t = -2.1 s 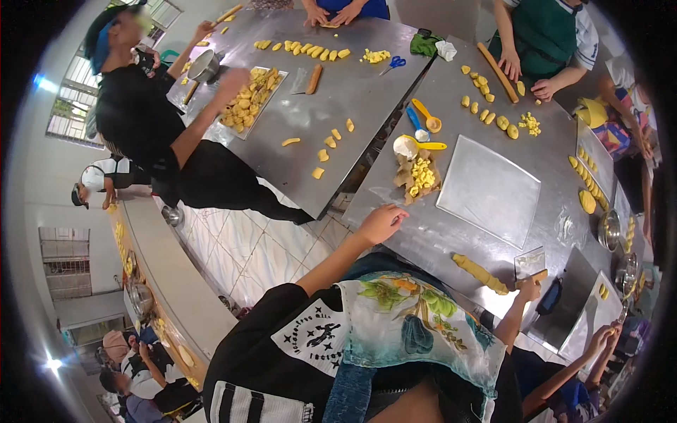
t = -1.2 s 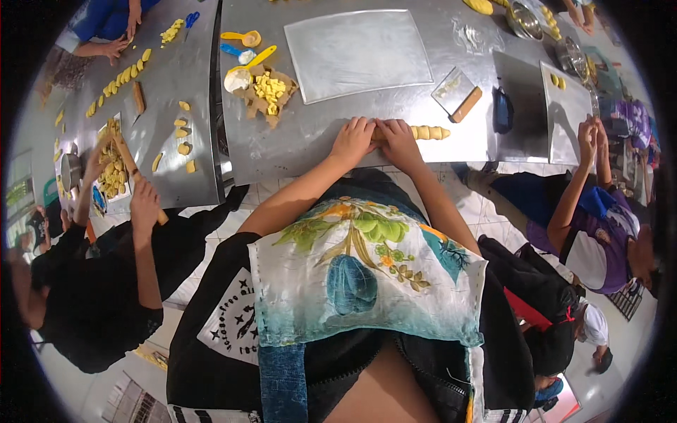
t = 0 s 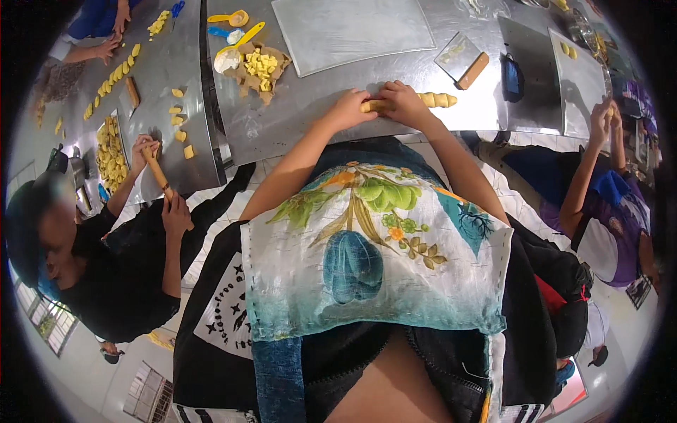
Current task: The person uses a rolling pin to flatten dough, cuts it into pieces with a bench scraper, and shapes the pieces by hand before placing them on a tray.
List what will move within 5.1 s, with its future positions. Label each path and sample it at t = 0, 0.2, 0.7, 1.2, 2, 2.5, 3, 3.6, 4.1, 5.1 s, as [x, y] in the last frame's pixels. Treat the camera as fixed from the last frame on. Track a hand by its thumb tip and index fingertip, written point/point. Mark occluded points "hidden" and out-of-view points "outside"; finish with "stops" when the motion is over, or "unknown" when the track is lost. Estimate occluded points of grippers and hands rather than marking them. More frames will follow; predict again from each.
bench scraper with wooden handle: [462, 61] [462, 61] [462, 64] [455, 94] [388, 99] [387, 99] [381, 86] [381, 79] [446, 101] [400, 95]
right hand: [379, 112]/[377, 100] [380, 113]/[380, 98] [466, 68]/[473, 85] [458, 100]/[472, 97] [390, 117]/[403, 100] [389, 116]/[401, 101] [383, 105]/[395, 96] [377, 102]/[387, 93] [438, 114]/[453, 110] [402, 112]/[413, 102]

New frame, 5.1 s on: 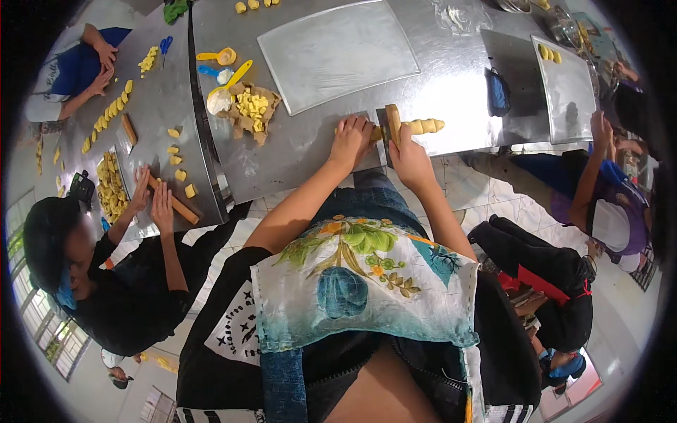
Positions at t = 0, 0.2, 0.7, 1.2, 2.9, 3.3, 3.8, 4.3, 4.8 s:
bench scraper with wooden handle: [388, 129] [387, 128] [386, 127] [407, 139] [418, 132] [403, 127] [403, 127] [403, 126] [397, 124]
yellow dough log: [404, 128] [404, 127] [404, 129] [390, 131] stops
left hand: [372, 143]/[371, 126] [371, 143]/[370, 126] [371, 141]/[370, 127] [373, 143]/[371, 124] [386, 140]/[385, 118] [380, 140]/[378, 121] stops
right hand: [392, 143]/[402, 132] [390, 143]/[400, 130] [388, 144]/[398, 136] [409, 149]/[419, 141] [422, 142]/[430, 132] [406, 140]/[416, 130] [404, 140]/[415, 128] [404, 140]/[413, 130] [400, 140]/[408, 130]

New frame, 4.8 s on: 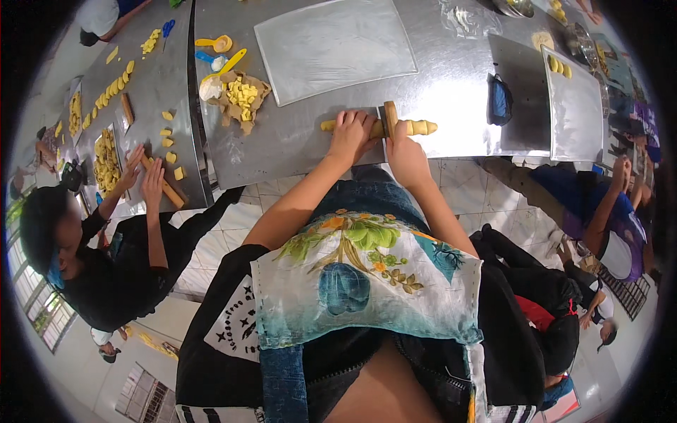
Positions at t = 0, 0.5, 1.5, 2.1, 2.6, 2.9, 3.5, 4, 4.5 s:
bench scraper with wooden handle: [387, 124] [392, 122] [446, 144] [410, 127] [406, 126] [408, 104] [468, 120] [468, 124] [474, 123]
yellow dough log: [378, 128] [377, 127] [382, 126] [392, 127] [392, 127] [394, 126] [397, 127] [399, 126] [417, 127]
left hand: [374, 139]/[373, 120] [372, 135]/[374, 118] [377, 136]/[377, 121] [389, 138]/[391, 119] [390, 138]/[390, 122] [389, 136]/[390, 119] [392, 138]/[397, 124] [391, 141]/[393, 129] [384, 123]/[381, 119]
right hand: [389, 140]/[398, 131] [391, 136]/[401, 129] [448, 148]/[457, 144] [412, 139]/[424, 131] [406, 139]/[417, 132] [406, 124]/[416, 118] [472, 123]/[481, 122] [470, 125]/[480, 123] [476, 127]/[483, 123]

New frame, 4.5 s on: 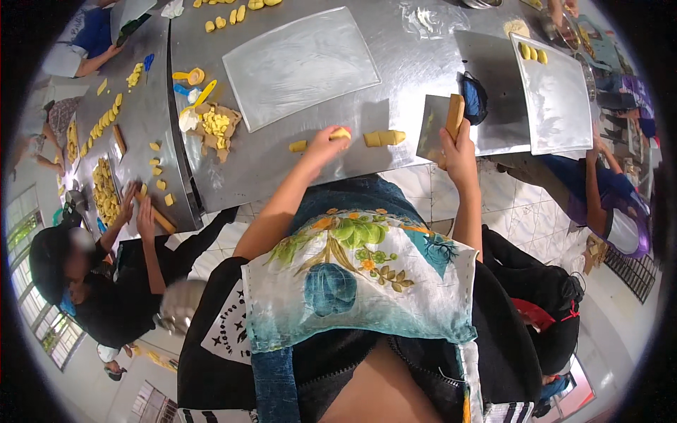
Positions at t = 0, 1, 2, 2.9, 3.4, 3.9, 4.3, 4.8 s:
bench scraper with wooden handle: [440, 127] [393, 131] [386, 134] [380, 114] [382, 114] [441, 160] [411, 148] [387, 147]
yellow dough log: [384, 137] [373, 139] [371, 139] [370, 136] [370, 137] [376, 139] [376, 138] [367, 143]
yellow dough piece: [340, 134] [346, 119] stops
left hand: [350, 138]/[349, 134] [369, 145]/[367, 131] [369, 140]/[366, 133] [366, 142]/[365, 135] [369, 145]/[367, 134] [375, 151]/[373, 138] [374, 144]/[370, 133] [373, 146]/[367, 137]
right hand: [442, 130]/[451, 125] [395, 145]/[405, 136] [388, 145]/[398, 136] [381, 127]/[390, 118] [384, 120]/[395, 110] [445, 159]/[454, 155] [414, 152]/[422, 140] [391, 154]/[399, 143]

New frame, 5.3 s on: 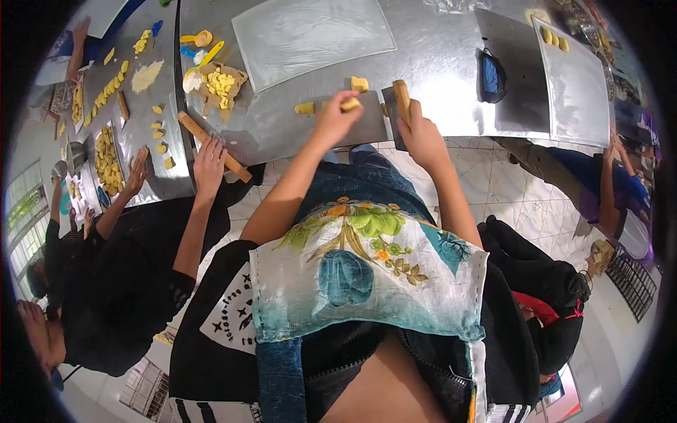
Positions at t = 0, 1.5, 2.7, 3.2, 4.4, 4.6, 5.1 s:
bench scraper with wooden handle: [397, 107] [407, 103] [436, 64] stops
yellow dough log: [383, 110] [394, 110] [399, 104] [395, 114] [360, 129] [360, 127] [371, 124]
yellow dough piece: [350, 104] [322, 81] stops
left hand: [363, 107]/[357, 100] [394, 116]/[390, 102] [398, 114]/[394, 100] [400, 123]/[398, 107] [366, 136]/[365, 118] [359, 126]/[359, 115] [341, 118]/[346, 111]
right hand: [400, 119]/[410, 110] [410, 114]/[418, 105] [448, 64]/[452, 65] [405, 127]/[402, 106] [371, 138]/[364, 119] [368, 134]/[365, 118] [359, 130]/[363, 120]

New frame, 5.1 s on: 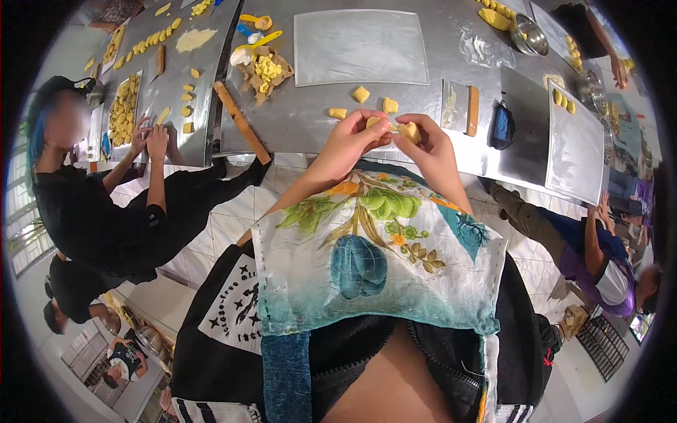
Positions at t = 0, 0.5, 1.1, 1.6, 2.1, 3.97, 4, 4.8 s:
yellow dough log: [408, 131] [425, 146] [416, 116] [402, 124] [399, 115] [310, 95] stops
yellow dough piece: [374, 125] [358, 146] hidden hidden hidden hidden hidden hidden
tapered yellow dough piece: [337, 113] [337, 113] [337, 113] [343, 117] [338, 115] [319, 113] [318, 112] [299, 106]
left hand: [382, 122]/[385, 119] [361, 133]/[368, 132] [316, 110]/[314, 101] [343, 128]/[350, 110] [344, 124]/[347, 109] [311, 104]/[325, 106] [310, 105]/[324, 107] [303, 107]/[309, 103]
right hand: [395, 135]/[399, 128] [409, 144]/[410, 142] [416, 112]/[412, 110] [412, 122]/[408, 121] [408, 121]/[402, 118] [322, 128]/[316, 98] [319, 128]/[312, 98] [305, 111]/[308, 100]

